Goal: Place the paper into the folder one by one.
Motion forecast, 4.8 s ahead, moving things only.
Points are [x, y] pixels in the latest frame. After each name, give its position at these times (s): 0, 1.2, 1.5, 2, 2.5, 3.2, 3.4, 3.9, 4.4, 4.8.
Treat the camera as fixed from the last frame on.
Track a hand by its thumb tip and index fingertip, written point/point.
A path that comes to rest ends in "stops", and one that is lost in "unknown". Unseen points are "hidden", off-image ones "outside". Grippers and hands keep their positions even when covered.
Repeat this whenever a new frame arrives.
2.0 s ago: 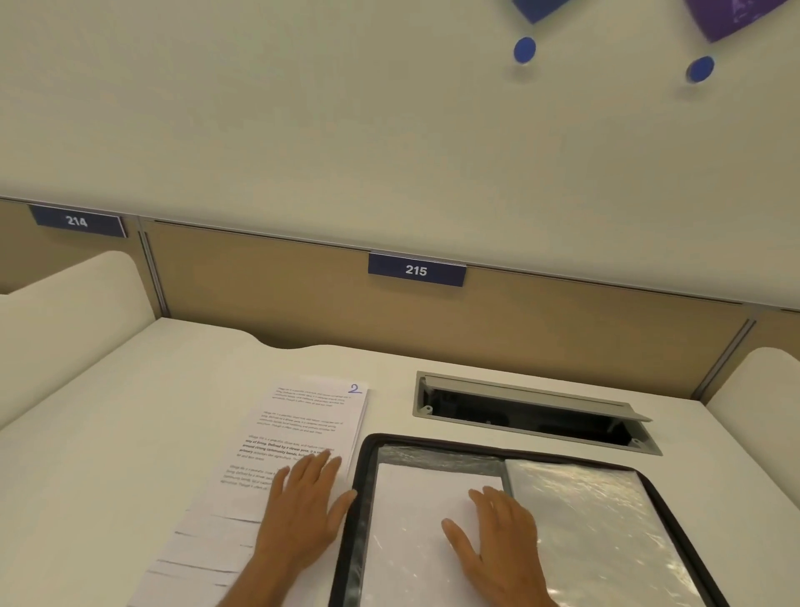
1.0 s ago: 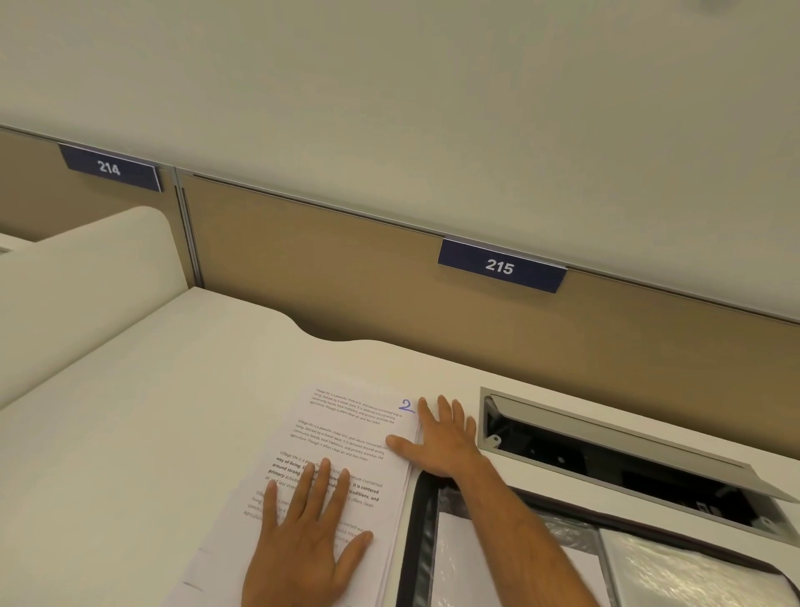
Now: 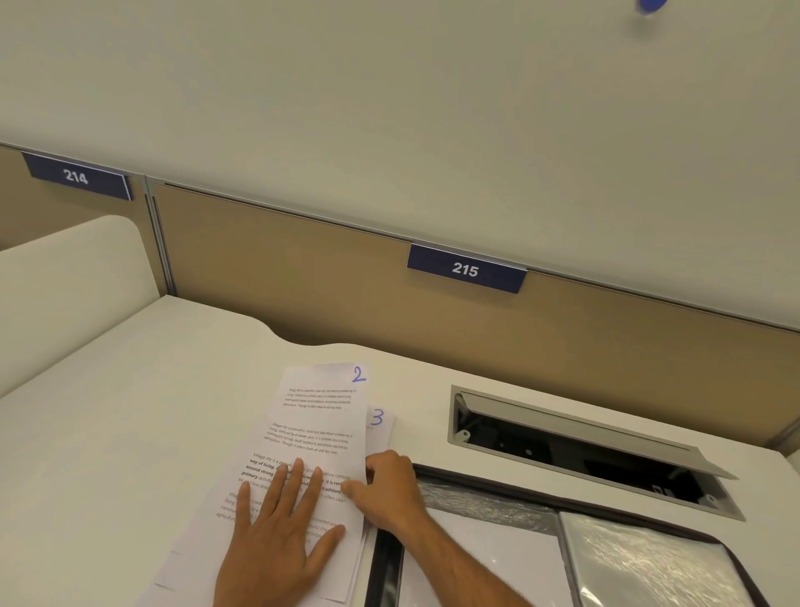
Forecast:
printed sheet marked 2: [305, 468] [602, 585] outside outside [758, 509] [766, 434] [750, 419] [730, 409] [753, 416] [757, 410]
left hand: [333, 526]/[310, 476] outside/[463, 545] outside/[474, 583] [523, 601]/[503, 569] [609, 534]/[599, 509] [584, 543]/[602, 548] [592, 537]/[601, 544] [585, 554]/[603, 541] [613, 550]/[612, 546] [608, 579]/[621, 554]
right hand: [341, 484]/[349, 487] [652, 593]/[644, 581] outside outside/[728, 606] [792, 547]/[778, 528] [758, 482]/[755, 472] [737, 469]/[733, 454] [718, 457]/[721, 440] [741, 469]/[740, 454] [747, 464]/[743, 448]

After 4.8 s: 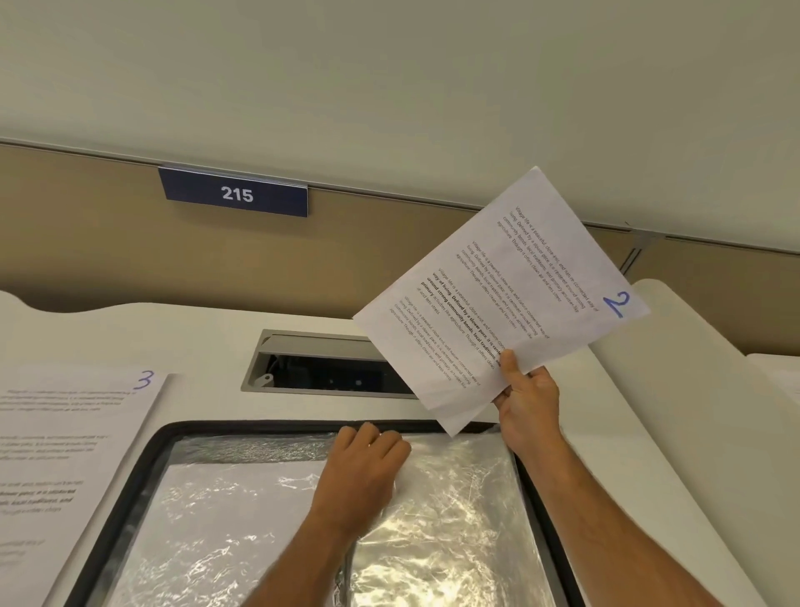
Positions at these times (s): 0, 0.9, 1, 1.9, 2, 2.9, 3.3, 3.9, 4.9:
printed sheet marked 2: [498, 300] [499, 289] [500, 284] [467, 350] [462, 351] [437, 373] [431, 396] [429, 464] [427, 490]
left hand: [391, 487]/[399, 462] [404, 467]/[394, 471] [400, 463]/[395, 469] [419, 450]/[406, 455] [422, 443]/[407, 444] [393, 435]/[388, 429] [399, 427]/[393, 429] [371, 446]/[356, 419] [334, 485]/[317, 443]
right hand: [503, 354]/[505, 340] [510, 346]/[510, 333] [509, 343]/[510, 330] [496, 381]/[493, 368] [495, 380]/[492, 368] [468, 403]/[464, 370] [463, 424]/[457, 405] [474, 431]/[477, 434] [378, 426]/[399, 392]

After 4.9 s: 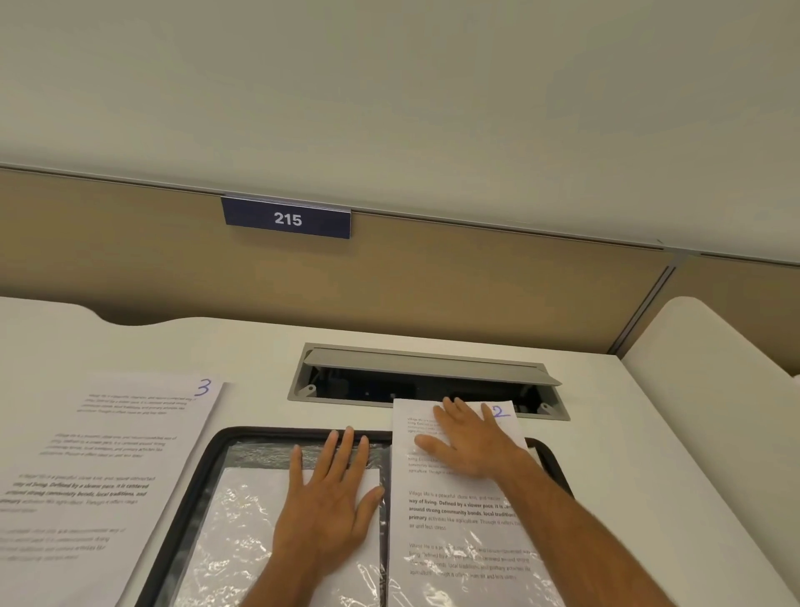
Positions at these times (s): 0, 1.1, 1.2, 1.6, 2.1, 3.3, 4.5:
printed sheet marked 2: [465, 501] [475, 561] [476, 562] [483, 558] [486, 564] [490, 606] [490, 606]
clear plastic sleeve: [469, 532] [469, 532] [469, 532] [469, 532] [469, 532] [469, 532] [497, 595]
left hand: [375, 491]/[358, 451] [376, 490]/[359, 448] [376, 489]/[359, 448] [376, 490]/[359, 448] [375, 490]/[359, 449] [368, 497]/[366, 477] outside/[321, 564]
right hand: [418, 435]/[434, 404] [449, 483]/[440, 457] [453, 480]/[442, 458] [447, 475]/[448, 458] [450, 485]/[446, 464] [526, 565]/[563, 524] outside

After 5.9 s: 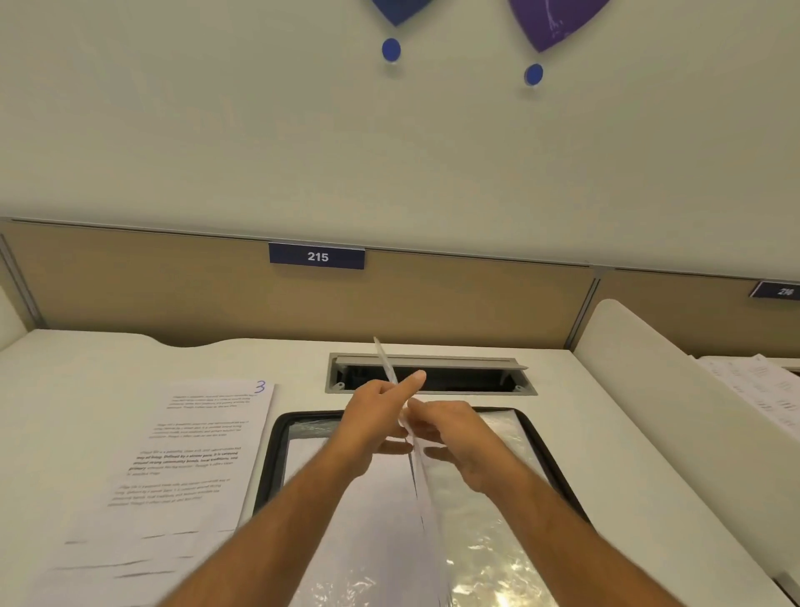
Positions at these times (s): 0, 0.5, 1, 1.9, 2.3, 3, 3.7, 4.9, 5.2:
printed sheet marked 2: [422, 507] [358, 518] [353, 464] stops
printed sheet marked 3: [185, 457] [185, 457] [185, 457] [185, 457] [185, 457] [190, 451] [199, 441] [459, 452] [479, 429]
clear plastic sleeve: [420, 494] [358, 511] [351, 458] stops
left hand: [419, 373]/[408, 389] [298, 464]/[287, 434] [297, 510]/[290, 503] [234, 480]/[210, 451] [233, 476]/[206, 445] [231, 478]/[203, 447] [232, 462]/[204, 434] [373, 490]/[350, 453] [372, 459]/[358, 448]
right hand: [407, 404]/[397, 419] [374, 479]/[384, 458] [361, 545]/[388, 507] [256, 413]/[285, 385] [236, 408]/[274, 373] [221, 425]/[239, 413] [232, 444]/[237, 439] [489, 453]/[489, 448] [508, 433]/[506, 426]

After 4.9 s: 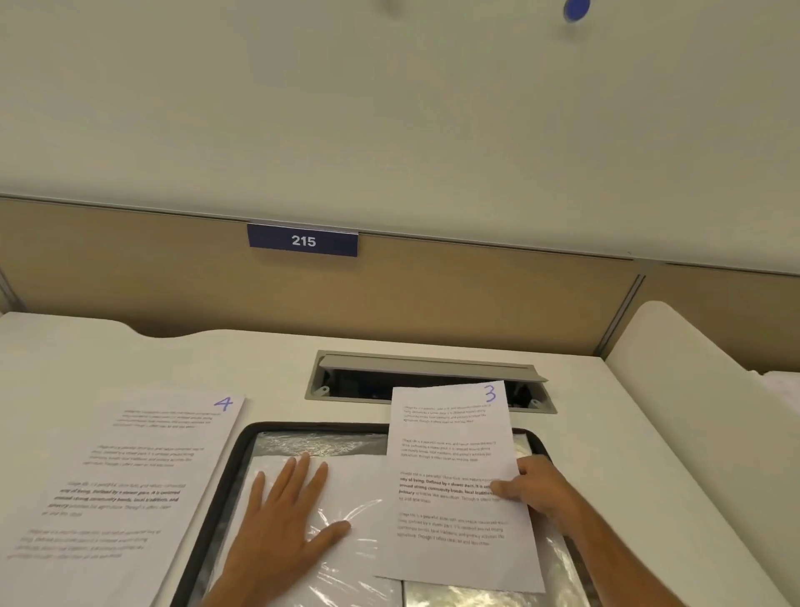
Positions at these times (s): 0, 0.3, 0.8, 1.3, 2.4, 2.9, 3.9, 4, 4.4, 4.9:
printed sheet marked 3: [455, 483] [480, 456] [509, 364] [514, 334] [491, 296] [483, 297] [486, 338] [484, 343] [480, 367] [482, 371]
left hand: [342, 530]/[323, 478] [344, 491]/[333, 473] [426, 449]/[427, 433] [422, 452]/[424, 454] [423, 459]/[430, 457] [424, 464]/[435, 455] [424, 467]/[436, 458] [424, 465]/[437, 458] [450, 453]/[437, 452] [428, 436]/[419, 432]
right hand: [491, 489]/[492, 481] [517, 466]/[516, 455] [535, 389]/[535, 381] [529, 374]/[530, 364] [502, 348]/[504, 338] [498, 350]/[498, 339] [503, 378]/[501, 366] [504, 382]/[502, 372] [510, 387]/[508, 374] [505, 377]/[505, 369]

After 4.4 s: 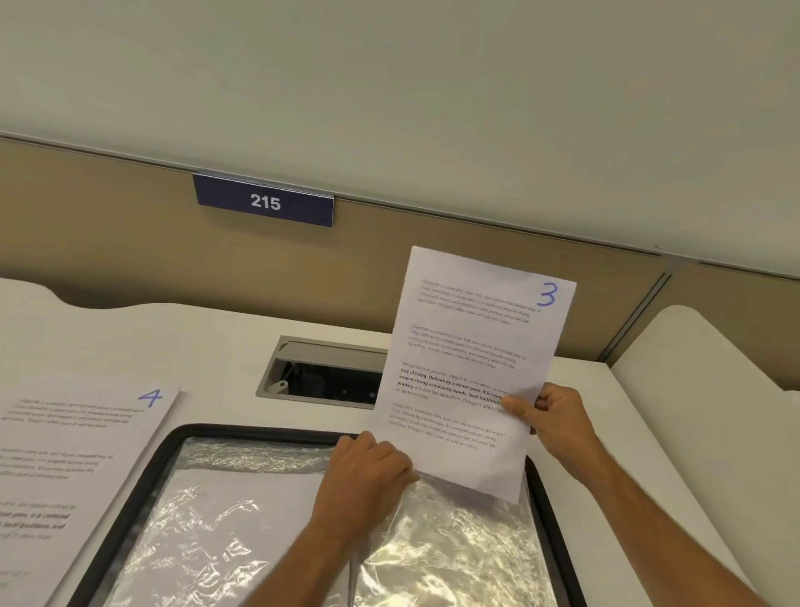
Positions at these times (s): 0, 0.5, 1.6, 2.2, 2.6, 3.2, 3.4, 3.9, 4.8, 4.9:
printed sheet marked 3: [470, 373] [472, 378] [447, 396] [445, 445] [445, 490] [448, 522] [445, 521] [443, 556] [449, 591] [448, 593]
left hand: [423, 479]/[408, 476] [398, 455]/[387, 449] [427, 454]/[421, 452] [436, 451]/[429, 449] [436, 453]/[428, 452] [437, 452]/[432, 441] [414, 460]/[405, 423] [353, 543]/[320, 503] [345, 549]/[316, 487] [345, 549]/[316, 486]
right hand: [504, 401]/[502, 384] [499, 391]/[500, 377] [485, 409]/[480, 398] [487, 434]/[481, 429] [489, 448]/[488, 450] [485, 456]/[499, 442] [453, 424]/[467, 397] [413, 484]/[422, 434] [413, 496]/[422, 486] [415, 496]/[423, 489]

